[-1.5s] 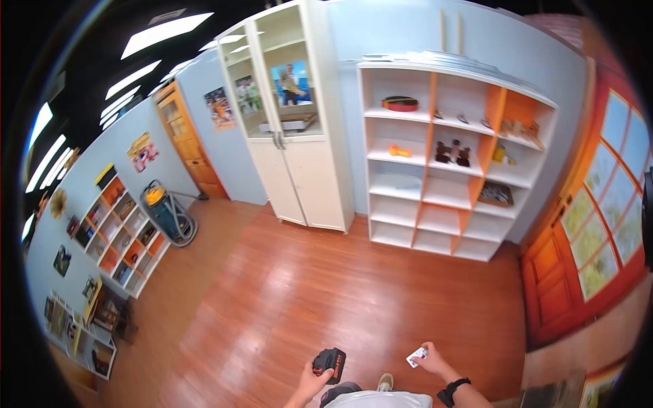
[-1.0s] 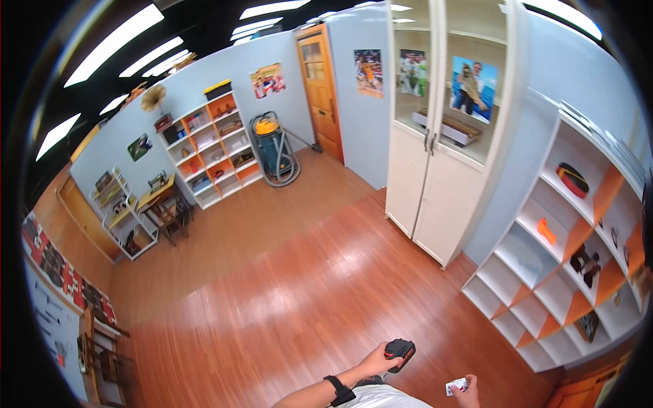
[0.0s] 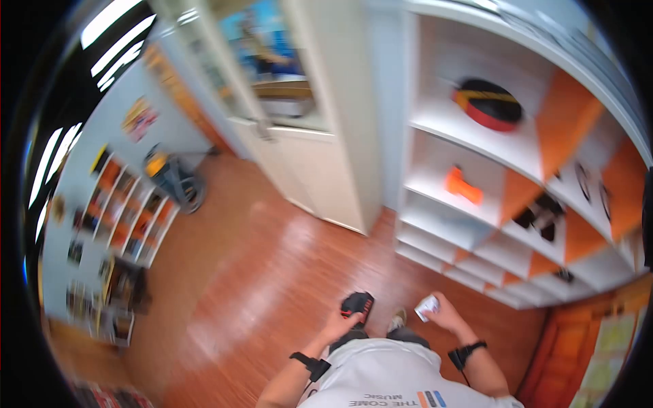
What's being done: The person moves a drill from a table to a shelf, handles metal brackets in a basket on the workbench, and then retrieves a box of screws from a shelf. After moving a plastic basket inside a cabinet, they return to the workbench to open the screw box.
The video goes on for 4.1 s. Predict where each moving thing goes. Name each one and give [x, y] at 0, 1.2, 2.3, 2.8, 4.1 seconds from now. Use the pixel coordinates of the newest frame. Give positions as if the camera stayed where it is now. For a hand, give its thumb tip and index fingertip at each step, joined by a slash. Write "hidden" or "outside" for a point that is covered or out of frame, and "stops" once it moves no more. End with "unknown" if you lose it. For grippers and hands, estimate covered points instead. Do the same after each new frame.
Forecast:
black and red battery pack: [358, 306] [430, 204] [424, 193] stops
small white box: [426, 307] [460, 303] [445, 201] hidden hidden
left hand: [360, 314]/[350, 302] [421, 220]/[429, 208] [357, 297]/[357, 293] [354, 300]/[354, 296] [340, 402]/[341, 396]
right hand: [425, 313]/[432, 296] [431, 324]/[440, 321] [443, 204]/[449, 198] [454, 203]/[458, 198] outside

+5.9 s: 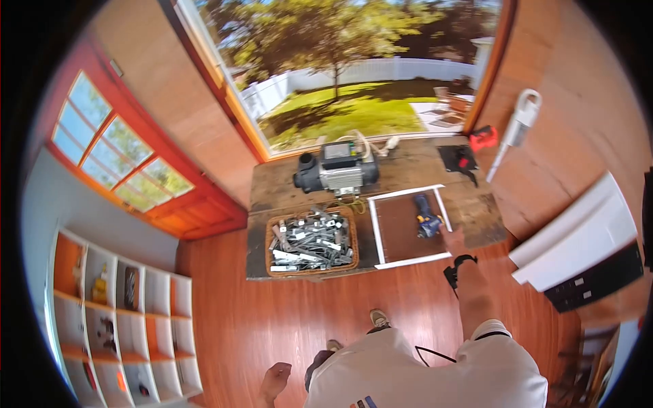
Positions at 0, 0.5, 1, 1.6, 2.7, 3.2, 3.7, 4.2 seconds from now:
blue and black cordless drill: [426, 217] [426, 220] [431, 232] outside outside outside [142, 380] [141, 368]
left hand: [287, 369]/[289, 368] [315, 373]/[316, 371] [326, 371]/[328, 368] outside outside outside outside outside
right hand: [439, 226]/[456, 226] [431, 221]/[430, 220] [431, 238]/[428, 242] outside outside [153, 407]/[156, 405] [141, 375]/[146, 376] [138, 364]/[141, 363]

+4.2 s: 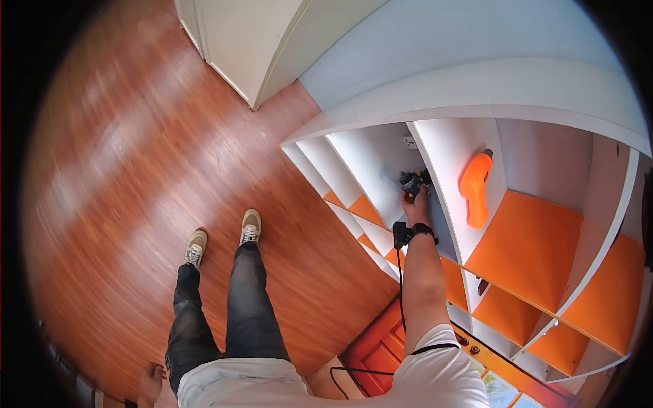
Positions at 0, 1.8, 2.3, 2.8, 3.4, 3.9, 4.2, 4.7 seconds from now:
blue and black cordless drill: [412, 183] [412, 210] stops
left hand: [157, 367]/[162, 370] [177, 372]/[179, 369] outside/[229, 407] outside outside outside outside outside
right hand: [424, 185]/[415, 186] outside outside outside outside outside outside outside

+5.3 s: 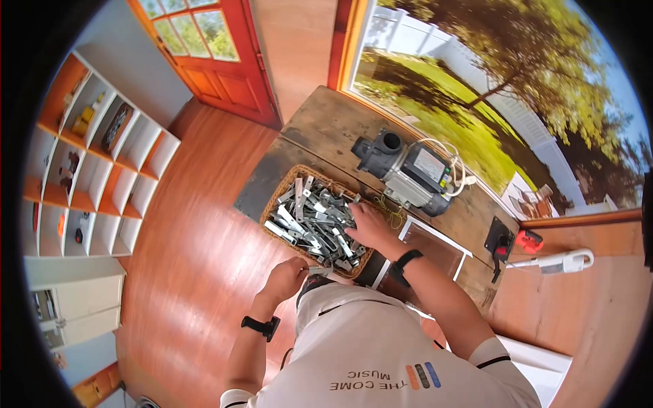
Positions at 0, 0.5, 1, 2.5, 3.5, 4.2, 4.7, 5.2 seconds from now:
metal L-bracket: [319, 269] [303, 269] [313, 262] [304, 259] [343, 188] hidden hidden hidden
metal L-bracket: hidden hidden [357, 216] [331, 216] [409, 300] [408, 305] [421, 297] [424, 294]
left hand: [306, 272]/[305, 270] [292, 274]/[293, 272] [299, 266]/[300, 263] [293, 262]/[294, 259] [332, 183]/[334, 171] [336, 184]/[334, 182] [354, 221]/[360, 215] [326, 208]/[324, 215]
right hand: [349, 229]/[353, 209] [338, 228]/[341, 209] [357, 225]/[357, 220] [332, 216]/[328, 213] [416, 280]/[413, 277] [418, 297]/[417, 288] [429, 287]/[427, 281] [430, 283]/[429, 276]

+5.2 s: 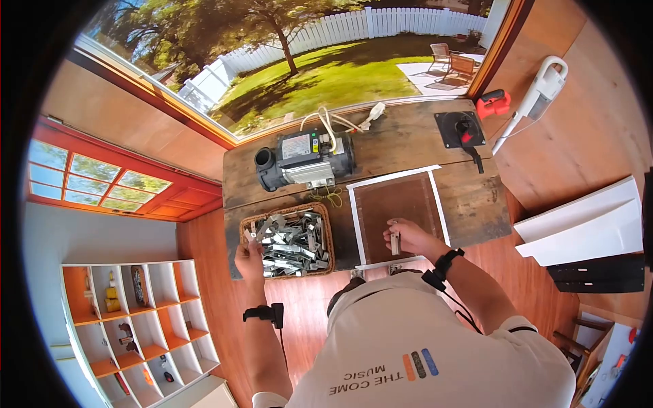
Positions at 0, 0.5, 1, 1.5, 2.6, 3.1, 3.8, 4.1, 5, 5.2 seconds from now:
metal L-bracket: [395, 243] [305, 222] [360, 230] [381, 222] [414, 205] stops
metal L-bracket: [252, 235] [267, 241] [347, 225] [381, 221] [414, 203] stops
left hand: [251, 242]/[255, 246] [262, 265]/[264, 263] [334, 251]/[336, 250] [372, 245]/[373, 239] [344, 277]/[347, 278] [273, 266]/[273, 271] [286, 263]/[292, 270] [282, 266]/[288, 268] [243, 253]/[244, 256] [246, 251]/[247, 251]
right hand: [391, 229]/[388, 223] [309, 211]/[308, 210] [371, 227]/[366, 229] [392, 212]/[386, 213] [414, 205]/[418, 198] [417, 219]/[421, 218] [417, 222]/[421, 221] stops

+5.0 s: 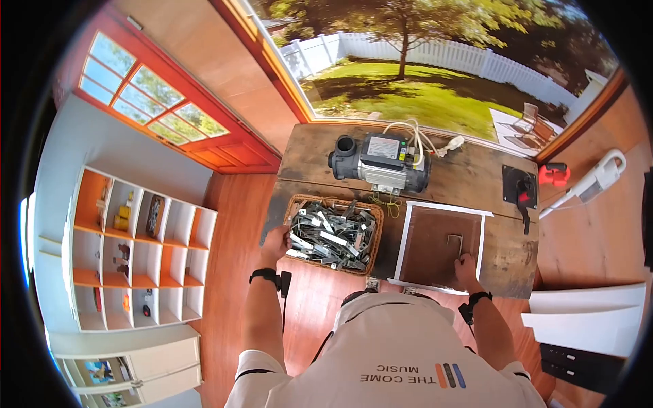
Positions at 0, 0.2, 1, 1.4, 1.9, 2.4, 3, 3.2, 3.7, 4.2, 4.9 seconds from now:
metal L-bracket: [458, 245] [459, 244] [459, 244] [459, 244] [446, 237] [366, 229] hidden hidden hidden hidden hidden
metal L-bracket: [458, 243] [459, 243] [459, 243] [459, 243] [445, 234] [364, 227] hidden hidden hidden hidden hidden
metal L-bracket: hidden [296, 226] [306, 228] [394, 233] [435, 239] [360, 232] hidden hidden hidden hidden hidden
metal L-bracket: hidden hidden [322, 244] [410, 236] [448, 236] [363, 231] hidden hidden hidden hidden hidden
metal L-bracket: hidden hidden [284, 195] [284, 195] [284, 195] [284, 195] [284, 195] [284, 195] [286, 210] [288, 230] hidden
left hand: [288, 226]/[289, 230] [292, 225]/[293, 227] [315, 245]/[315, 245] [386, 253]/[386, 253] [427, 264]/[429, 266] [374, 279]/[376, 279] [270, 232]/[273, 232] [268, 202]/[267, 199] [280, 204]/[277, 198] [282, 236]/[281, 231] [278, 229]/[276, 226]
right hand: [457, 261]/[461, 260] [457, 261]/[461, 259] [457, 260]/[461, 258] [459, 258]/[461, 256] [445, 245]/[443, 243] [378, 245]/[379, 238] [354, 236]/[346, 229] [348, 234]/[343, 227] [345, 210]/[336, 200] [347, 212]/[348, 204] [363, 229]/[370, 218]

